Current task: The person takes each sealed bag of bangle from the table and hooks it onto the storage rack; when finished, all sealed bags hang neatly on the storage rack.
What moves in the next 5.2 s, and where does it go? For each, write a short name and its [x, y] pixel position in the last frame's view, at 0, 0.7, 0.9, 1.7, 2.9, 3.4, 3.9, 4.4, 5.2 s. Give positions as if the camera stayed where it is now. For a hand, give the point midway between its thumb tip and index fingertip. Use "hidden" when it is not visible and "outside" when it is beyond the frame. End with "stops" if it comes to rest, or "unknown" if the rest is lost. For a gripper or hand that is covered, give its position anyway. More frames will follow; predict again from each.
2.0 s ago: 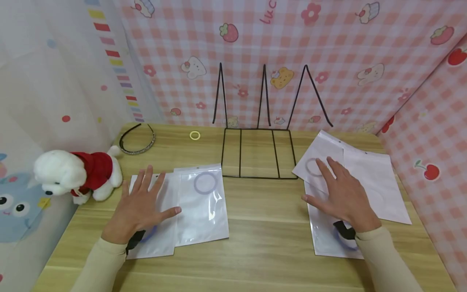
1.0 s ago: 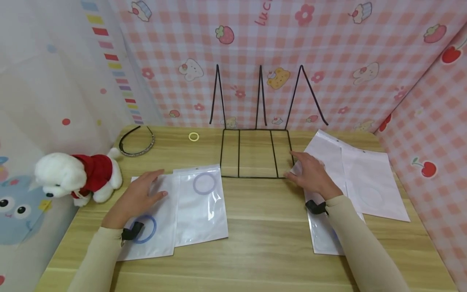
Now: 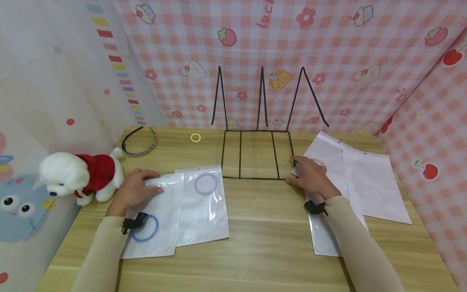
sealed bag with blue bangle: [153, 215] [156, 216] [160, 215] [174, 214] [206, 167] [213, 155] [214, 155] [216, 147] [218, 124]
left hand: [163, 181] [161, 175] [165, 172] [174, 173] [186, 146] [191, 131] [193, 131] [193, 122] [197, 104]

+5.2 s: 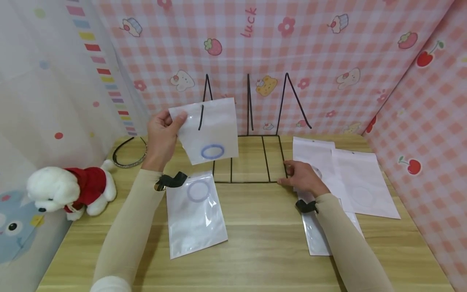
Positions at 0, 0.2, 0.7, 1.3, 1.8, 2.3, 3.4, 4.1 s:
sealed bag with blue bangle: [209, 131] [212, 125] [214, 110] [214, 106] [212, 101] stops
sealed bag with lavender bangle: [196, 213] [196, 213] [196, 213] [196, 213] [196, 213] [196, 213] [206, 205] [209, 200]
left hand: [187, 112] [189, 107] [192, 93] [187, 88] [169, 113] [188, 158] [187, 179] [189, 173]

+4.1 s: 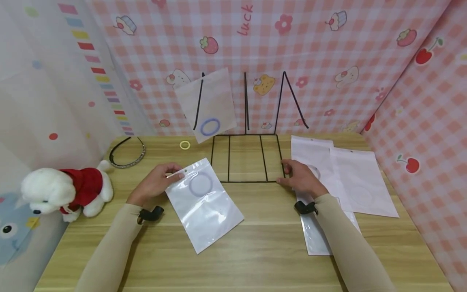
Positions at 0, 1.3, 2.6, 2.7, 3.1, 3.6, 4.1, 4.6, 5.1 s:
sealed bag with lavender bangle: [204, 204] [196, 175] [201, 155] [201, 156] [204, 141] [207, 126] [207, 116] stops
left hand: [186, 173] [180, 152] [185, 131] [186, 130] [189, 120] [193, 104] [193, 96] [189, 95] [172, 105]

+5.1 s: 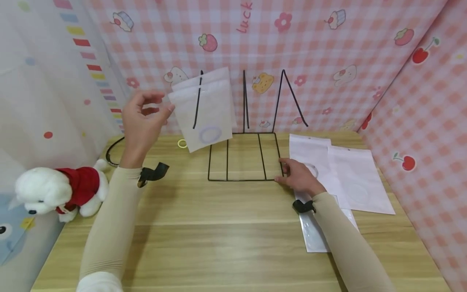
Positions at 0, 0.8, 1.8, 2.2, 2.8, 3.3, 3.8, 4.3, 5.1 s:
sealed bag with white bangle: [360, 179] [360, 179] [360, 179] [360, 179] [360, 179] [354, 179] [353, 182] [348, 186] [339, 185]
left hand: [171, 103] [203, 159] [212, 169] stops
right hand: [274, 167] [274, 167] [274, 168] [276, 166] [314, 149] [343, 147] [345, 156] stops

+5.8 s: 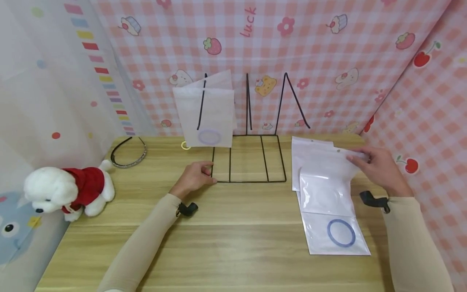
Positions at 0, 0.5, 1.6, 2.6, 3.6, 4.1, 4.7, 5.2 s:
sealed bag with white bangle: [328, 180] [314, 179] [258, 161] [249, 136] [246, 114] stops
right hand: [341, 155] [327, 154] [272, 138] [257, 110] [255, 88] [261, 106] [282, 148] [310, 140]

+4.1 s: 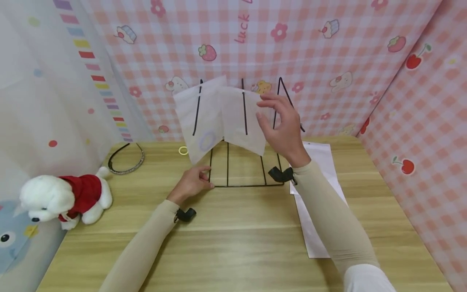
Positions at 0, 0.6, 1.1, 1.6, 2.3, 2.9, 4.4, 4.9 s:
sealed bag with brownish bangle: [321, 163] [321, 163] [321, 163] [309, 170] [305, 172] [298, 171] [247, 170] [234, 161]
right hand: [256, 111] [278, 151] [307, 142] [318, 145] [318, 149] [313, 145] [277, 144] [265, 134]

